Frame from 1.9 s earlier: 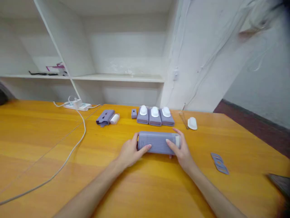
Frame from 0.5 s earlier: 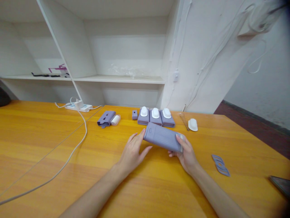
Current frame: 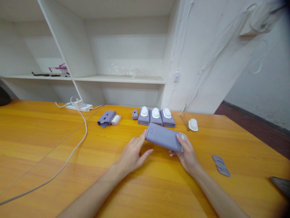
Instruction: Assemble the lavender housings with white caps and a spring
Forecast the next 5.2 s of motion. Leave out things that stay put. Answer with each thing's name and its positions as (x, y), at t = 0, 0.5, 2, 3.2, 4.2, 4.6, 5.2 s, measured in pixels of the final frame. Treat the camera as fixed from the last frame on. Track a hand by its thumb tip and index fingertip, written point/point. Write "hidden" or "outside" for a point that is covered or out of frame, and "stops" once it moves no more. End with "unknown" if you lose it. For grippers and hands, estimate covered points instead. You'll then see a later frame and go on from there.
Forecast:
assembled lavender housing with white oval top: (164, 138) (155, 139) (151, 140) (151, 139) (149, 139) (135, 132) (130, 122)
small lavender end cap: (135, 114) (135, 114) (136, 114) (131, 121) (106, 130) stops
left hand: (150, 152)/(149, 133) (145, 144)/(140, 131) (131, 121)/(135, 113) (133, 122)/(129, 121) (144, 147)/(151, 134) (137, 139)/(136, 127) (136, 128)/(130, 120)
right hand: (178, 136)/(176, 136) (165, 145)/(167, 136) (166, 146)/(163, 140) (166, 146)/(163, 140) (164, 150)/(160, 136) (164, 149)/(161, 139) (163, 149)/(161, 139)

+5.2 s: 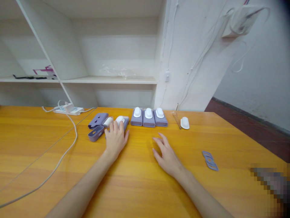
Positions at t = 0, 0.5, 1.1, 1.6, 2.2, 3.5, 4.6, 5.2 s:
assembled lavender housing with white oval top: (121, 124) (119, 127) (125, 116) stops
small lavender end cap: (97, 133) (97, 133) (97, 133) (97, 133) (97, 133) (91, 132) (103, 147) (114, 138)
lavender housing with keyhole slots: (98, 121) (98, 121) (98, 121) (98, 121) (98, 121) (97, 123) (118, 134) (152, 135)
white rounded insert cap: (108, 122) (108, 122) (108, 122) (108, 122) (108, 122) (108, 122) (130, 139) (159, 148)
translucent plastic cover: (110, 123) (110, 123) (110, 123) (110, 123) (110, 123) (111, 122) (133, 140) hidden
left hand: (128, 130)/(122, 121) (126, 145)/(120, 133) (132, 130)/(129, 119) (132, 132)/(129, 123) (124, 137)/(124, 138) (112, 132)/(106, 129) (129, 159)/(131, 145) (146, 149)/(150, 139)

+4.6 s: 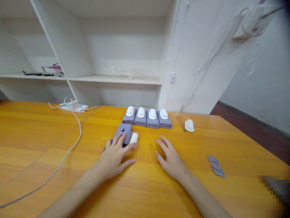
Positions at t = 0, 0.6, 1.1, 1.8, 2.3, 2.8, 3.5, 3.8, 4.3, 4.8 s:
small lavender end cap: (107, 146) (118, 138) (126, 132) stops
lavender housing with keyhole slots: (122, 134) (157, 136) (159, 137) (153, 138) (148, 134) (149, 134) (144, 136) (146, 138) (149, 140) (149, 140)
white rounded insert cap: (134, 139) (163, 150) (167, 148) (173, 146) (176, 145) (171, 145) (162, 146) (167, 140) (165, 141) (164, 142)
translucent plastic cover: (137, 140) hidden hidden hidden hidden hidden (180, 141) stops
left hand: (132, 160)/(134, 145) (150, 150)/(154, 140) (142, 146)/(151, 137) (154, 150)/(150, 143) (140, 145)/(147, 135) (143, 146)/(148, 135) (152, 146)/(145, 138) (151, 147)/(145, 138) (151, 149)/(149, 139) (152, 150)/(149, 138)
right hand: (159, 151)/(156, 141) (162, 152)/(158, 138) (163, 148)/(162, 136) (170, 145)/(169, 138) (173, 141)/(175, 139) (176, 142)/(175, 136) (162, 145)/(158, 135) (166, 140)/(168, 130) (165, 139)/(166, 132) (164, 140)/(164, 132)

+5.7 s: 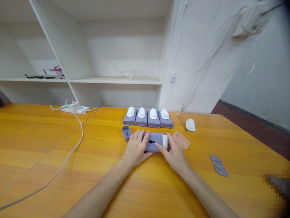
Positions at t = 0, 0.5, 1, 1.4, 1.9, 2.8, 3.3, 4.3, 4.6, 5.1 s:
white rounded insert cap: (165, 142) (166, 143) (166, 144) (165, 140) (167, 140) (165, 142) (165, 141) (166, 141) (166, 141) (161, 133)
left hand: (155, 151)/(150, 132) (156, 152)/(151, 133) (156, 151)/(152, 133) (156, 150)/(151, 132) (156, 151)/(151, 131) (153, 150)/(151, 132) (154, 152)/(150, 133) (155, 151)/(153, 133) (157, 151)/(152, 132) (153, 145)/(145, 129)
right hand: (158, 144)/(162, 134) (159, 145)/(161, 136) (159, 145)/(164, 135) (164, 140)/(162, 138) (167, 139)/(165, 142) (161, 142)/(163, 133) (165, 139)/(163, 134) (167, 139)/(166, 131) (167, 138)/(167, 130) (170, 137)/(170, 132)

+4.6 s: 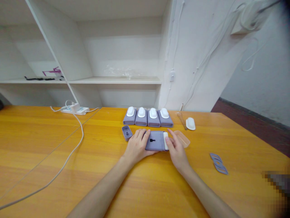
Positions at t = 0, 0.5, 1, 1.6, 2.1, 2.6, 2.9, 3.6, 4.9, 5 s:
lavender housing with keyhole slots: (151, 140) (147, 137) (147, 136) (147, 135) (146, 135) (150, 139) (152, 141) (147, 136) (149, 139) (149, 139)
white rounded insert cap: (166, 140) (161, 133) (160, 132) (160, 131) (158, 129) (165, 138) (167, 141) (159, 132) stops
translucent plastic cover: (182, 139) (182, 139) (179, 137) (176, 135) (178, 135) (170, 140) (169, 142) (162, 133) stops
left hand: (157, 150)/(151, 131) (153, 145)/(145, 129) (153, 144)/(145, 129) (153, 144)/(145, 127) (152, 144)/(144, 127) (156, 150)/(150, 130) (156, 154)/(152, 131) (151, 144)/(144, 127) (156, 147)/(149, 134) (156, 146)/(149, 135)
right hand: (166, 137)/(167, 130) (169, 136)/(169, 131) (177, 137)/(184, 128) (174, 138)/(183, 128) (182, 133)/(182, 129) (172, 136)/(172, 132) (170, 137)/(170, 132) (164, 145)/(162, 132) (164, 143)/(161, 137) (163, 144)/(159, 140)

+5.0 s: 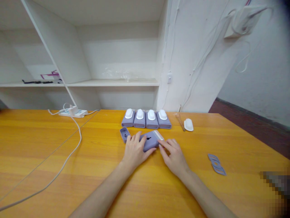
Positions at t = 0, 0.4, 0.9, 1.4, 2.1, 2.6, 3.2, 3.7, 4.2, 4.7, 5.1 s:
lavender housing with keyhole slots: (148, 141) (155, 147) (152, 144) (151, 139) (151, 139) (151, 139) (151, 139) (151, 139) (152, 139) (159, 145) (158, 146)
white rounded insert cap: (158, 136) (153, 132) (153, 129) (151, 127) (151, 127) (151, 127) (151, 127) (151, 127) (150, 127) (150, 132) (149, 133)
translucent plastic cover: (159, 135) (153, 131) (153, 128) (151, 126) (151, 126) (151, 126) (151, 126) (151, 126) (150, 126) (149, 131) (148, 132)
white oval brush cap: (188, 125) (188, 125) (188, 125) (188, 125) (188, 125) (188, 125) (182, 135) (177, 143) (173, 138) (166, 139) (162, 141)
left hand: (154, 148)/(147, 136) (162, 166)/(160, 144) (149, 156)/(154, 141) (145, 145)/(146, 135) (136, 135)/(137, 132) (141, 138)/(140, 134) (142, 139)/(140, 134) (149, 145)/(148, 138) (152, 153)/(152, 140) (163, 161)/(163, 147) (167, 164)/(159, 151)
right hand: (161, 146)/(157, 142) (161, 143)/(159, 135) (158, 152)/(157, 138) (160, 148)/(158, 138) (173, 139)/(177, 132) (178, 131)/(181, 128) (186, 128)/(190, 127) (176, 144)/(178, 131) (172, 137)/(172, 134) (168, 136)/(166, 132) (163, 142)/(161, 136)

